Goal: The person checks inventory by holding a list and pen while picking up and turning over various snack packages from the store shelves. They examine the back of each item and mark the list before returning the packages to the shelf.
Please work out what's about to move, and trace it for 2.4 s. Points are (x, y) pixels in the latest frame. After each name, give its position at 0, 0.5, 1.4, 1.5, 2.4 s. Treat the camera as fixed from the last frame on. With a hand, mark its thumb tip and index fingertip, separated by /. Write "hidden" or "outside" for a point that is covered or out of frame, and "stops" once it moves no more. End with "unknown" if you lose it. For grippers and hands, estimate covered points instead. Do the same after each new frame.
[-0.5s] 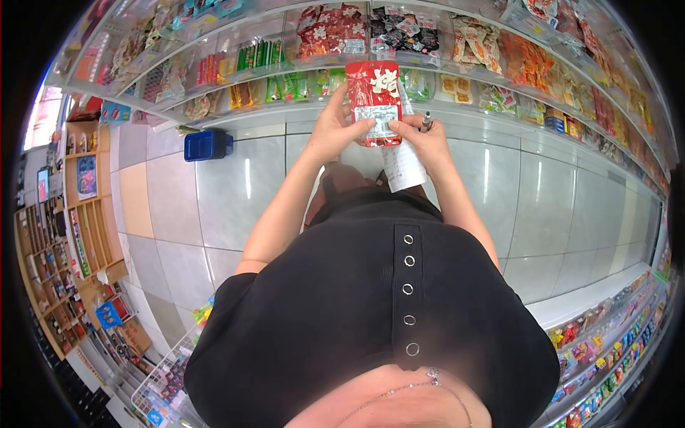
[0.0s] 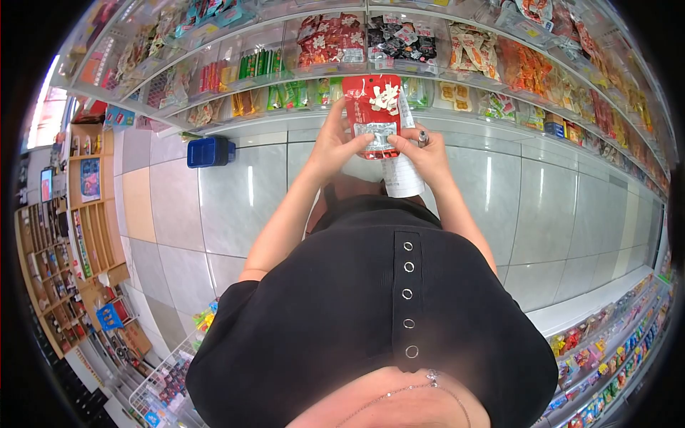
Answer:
red snack packet: (374, 116) (365, 120) (363, 129) (363, 130) (387, 101)
pen: (422, 138) (414, 139) (410, 145) (410, 145) (440, 132)
left hand: (372, 136)/(353, 95) (367, 102)/(355, 84) (364, 105)/(360, 99) (364, 104)/(360, 100) (374, 128)/(373, 115)
right hand: (393, 141)/(393, 140) (386, 144)/(386, 143) (382, 151)/(383, 150) (381, 151)/(383, 151) (403, 129)/(401, 129)

